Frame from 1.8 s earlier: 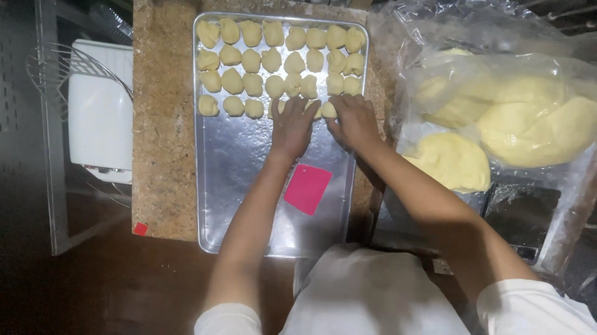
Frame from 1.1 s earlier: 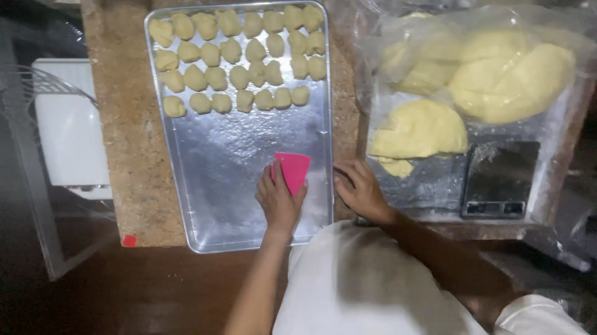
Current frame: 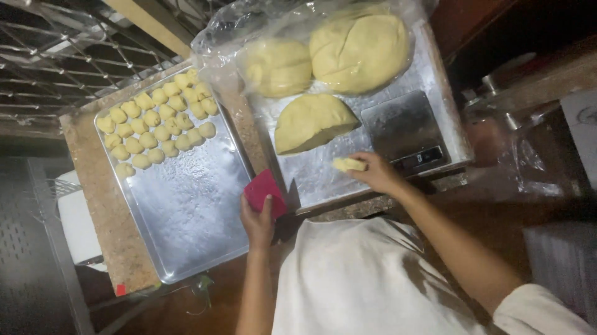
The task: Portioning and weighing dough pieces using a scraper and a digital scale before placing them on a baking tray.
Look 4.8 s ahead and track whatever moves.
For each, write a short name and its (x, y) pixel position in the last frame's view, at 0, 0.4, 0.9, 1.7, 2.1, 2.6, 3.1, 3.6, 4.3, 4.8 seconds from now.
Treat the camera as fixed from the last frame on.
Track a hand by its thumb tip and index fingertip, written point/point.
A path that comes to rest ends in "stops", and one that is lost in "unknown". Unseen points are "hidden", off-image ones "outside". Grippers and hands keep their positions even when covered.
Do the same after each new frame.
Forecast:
pink plastic dough scraper: (265, 195) (298, 183) (312, 174) (428, 113) (428, 97) (308, 155) (336, 159) (337, 151) (344, 156) (334, 162)
small yellow dough piece: (349, 165) (394, 122) (397, 117) stops
tiny dough scrap: hidden hidden hidden hidden hidden (338, 152) (346, 148) (392, 125) hidden hidden
left hand: (270, 195)/(256, 187) (305, 185)/(286, 176) (319, 174)/(303, 165) (421, 129)/(425, 115) (426, 112)/(422, 95) (315, 149)/(302, 144) (343, 167)/(336, 155) (339, 161)/(333, 150) (346, 155)/(341, 155) (336, 161)/(333, 162)
right hand: (350, 175)/(349, 159) (403, 126)/(414, 110) (447, 129)/(451, 120) (437, 125)/(439, 106) (428, 135)/(432, 129) (338, 154)/(334, 151) (344, 164)/(347, 163) (392, 131)/(390, 129) (396, 97)/(395, 88) (389, 106)/(381, 101)

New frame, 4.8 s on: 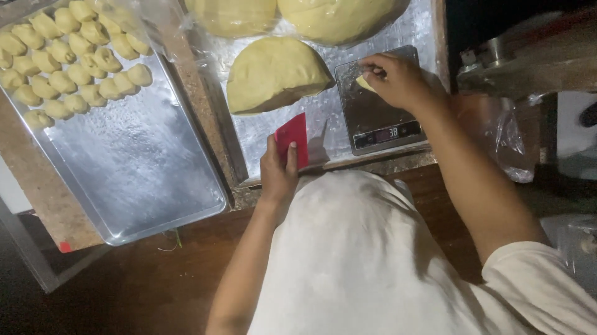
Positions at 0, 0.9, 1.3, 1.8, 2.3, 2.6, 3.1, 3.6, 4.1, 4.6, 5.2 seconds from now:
pink plastic dough scraper: (292, 140) (287, 138) (302, 119) (292, 138) (292, 141) (289, 140) (288, 138) (287, 143) (284, 140) (279, 145) (180, 167)
small yellow dough piece: (367, 82) (367, 82) (367, 82) (379, 86) (371, 84) (392, 87) (396, 73) (393, 72) (387, 90) (380, 92) (276, 102)
tiny dough scrap: hidden (301, 132) (315, 137) (310, 134) (305, 131) stops
left hand: (292, 143)/(290, 142) (288, 143)/(282, 135) (303, 133)/(296, 120) (293, 144)/(287, 139) (291, 149)/(287, 142) (289, 143)/(284, 140) (288, 142)/(283, 138) (286, 147)/(281, 145) (284, 142)/(279, 140) (280, 149)/(273, 142) (176, 168)/(172, 161)
right hand: (367, 74)/(360, 64) (305, 137)/(304, 131) (313, 141)/(310, 135) (394, 79)/(407, 65) (365, 90)/(361, 82) (396, 103)/(397, 86) (406, 69)/(404, 60) (398, 80)/(410, 56) (387, 82)/(391, 68) (372, 101)/(381, 82) (264, 114)/(263, 92)

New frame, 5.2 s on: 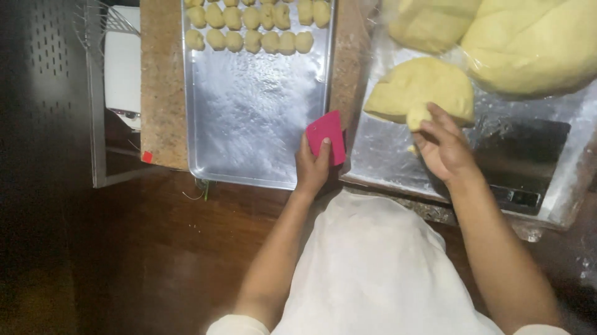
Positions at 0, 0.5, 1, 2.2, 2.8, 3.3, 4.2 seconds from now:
pink plastic dough scraper: (326, 139) (253, 123) (249, 116) (277, 124) (525, 118) (498, 122) (460, 109)
small yellow dough piece: (419, 118) (319, 39) (316, 42) (326, 38) stops
left hand: (326, 138)/(319, 130) (253, 125)/(247, 119) (248, 117)/(242, 111) (275, 127)/(275, 123) (503, 115)/(497, 113) (483, 124)/(481, 123) (454, 110)/(455, 110)
right hand: (423, 126)/(428, 106) (308, 46)/(310, 27) (300, 59)/(305, 28) (369, 136)/(370, 116) (480, 123)/(507, 110) (504, 138)/(503, 143) (443, 143)/(465, 116)

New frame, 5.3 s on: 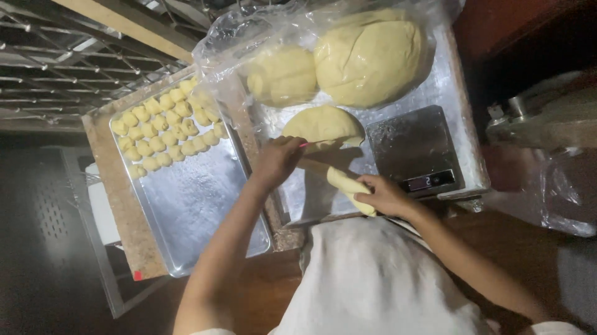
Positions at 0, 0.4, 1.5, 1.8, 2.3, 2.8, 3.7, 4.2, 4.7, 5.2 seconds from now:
pink plastic dough scraper: (302, 145) (306, 153) (257, 202) (270, 194) (314, 186) (362, 171) (349, 177) (353, 167) (318, 188) (382, 167)
long strip of yellow dough: (345, 185) (352, 180) (293, 174) (324, 170) (315, 168) (308, 164) stops
small yellow dough piece: hidden hidden hidden hidden hidden hidden hidden (404, 157) (411, 147) (411, 147)
left hand: (303, 151)/(306, 147) (297, 158)/(301, 155) (256, 200)/(252, 196) (267, 188)/(265, 184) (313, 186)/(310, 184) (359, 181)/(358, 179) (346, 188)/(345, 183) (345, 180)/(345, 174) (315, 187)/(316, 188) (378, 180)/(371, 168)
right hand: (356, 196)/(354, 185) (365, 187)/(361, 180) (301, 180)/(296, 170) (347, 182)/(349, 177) (356, 206)/(359, 176) (374, 200)/(372, 192) (367, 191)/(365, 179) (395, 174)/(407, 149) (440, 125)/(451, 106) (429, 165)/(433, 153)

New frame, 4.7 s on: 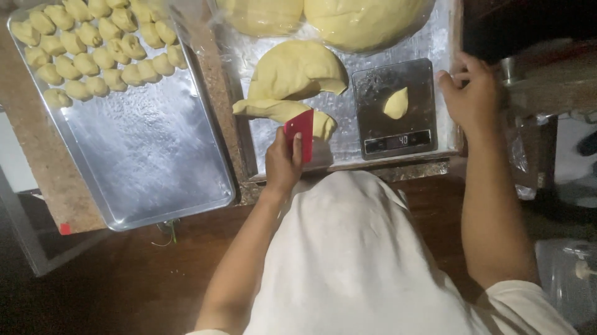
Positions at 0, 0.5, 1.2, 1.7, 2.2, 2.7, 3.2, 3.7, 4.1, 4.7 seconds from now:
pink plastic dough scraper: (299, 136) (371, 117) (375, 102) (290, 133) (325, 121) (307, 140) (305, 140) (297, 136) (301, 138) (297, 143)
small yellow dough piece: (396, 103) (396, 103) (396, 103) (396, 103) (391, 108) (379, 125) (400, 105) (399, 99) (383, 110) (398, 107)
left hand: (297, 134)/(296, 136) (365, 131)/(360, 118) (376, 99)/(368, 97) (286, 133)/(278, 128) (320, 120)/(319, 117) (304, 138)/(302, 135) (301, 137)/(299, 135) (294, 134)/(292, 132) (297, 135)/(296, 133) (294, 139)/(291, 136)
right hand: (442, 74)/(456, 54) (415, 122)/(420, 110) (389, 130)/(383, 128) (341, 107)/(355, 104) (398, 99)/(394, 94) (380, 135)/(376, 115) (405, 112)/(408, 94) (407, 97)/(405, 90) (385, 116)/(383, 102) (399, 118)/(397, 98)

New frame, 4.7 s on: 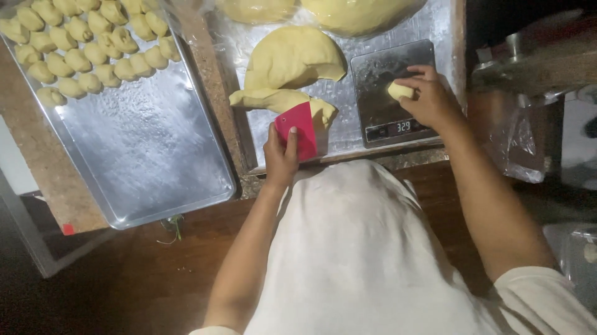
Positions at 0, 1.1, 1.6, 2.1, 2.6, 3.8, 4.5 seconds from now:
pink plastic dough scraper: (297, 131) (262, 130) (145, 159) (106, 163) (102, 162) (318, 116) (302, 120)
small yellow dough piece: (400, 90) (376, 90) (237, 98) (57, 121) (44, 118) (67, 120) (67, 120)
left hand: (293, 127)/(291, 125) (257, 128)/(255, 123) (133, 159)/(133, 154) (98, 163)/(97, 164) (96, 162)/(96, 162) (312, 135)/(311, 122) (303, 117)/(294, 106)
right hand: (402, 102)/(399, 81) (365, 98)/(378, 76) (237, 119)/(234, 86) (61, 134)/(50, 112) (51, 128)/(37, 111) (331, 133)/(328, 111) (370, 107)/(387, 75)

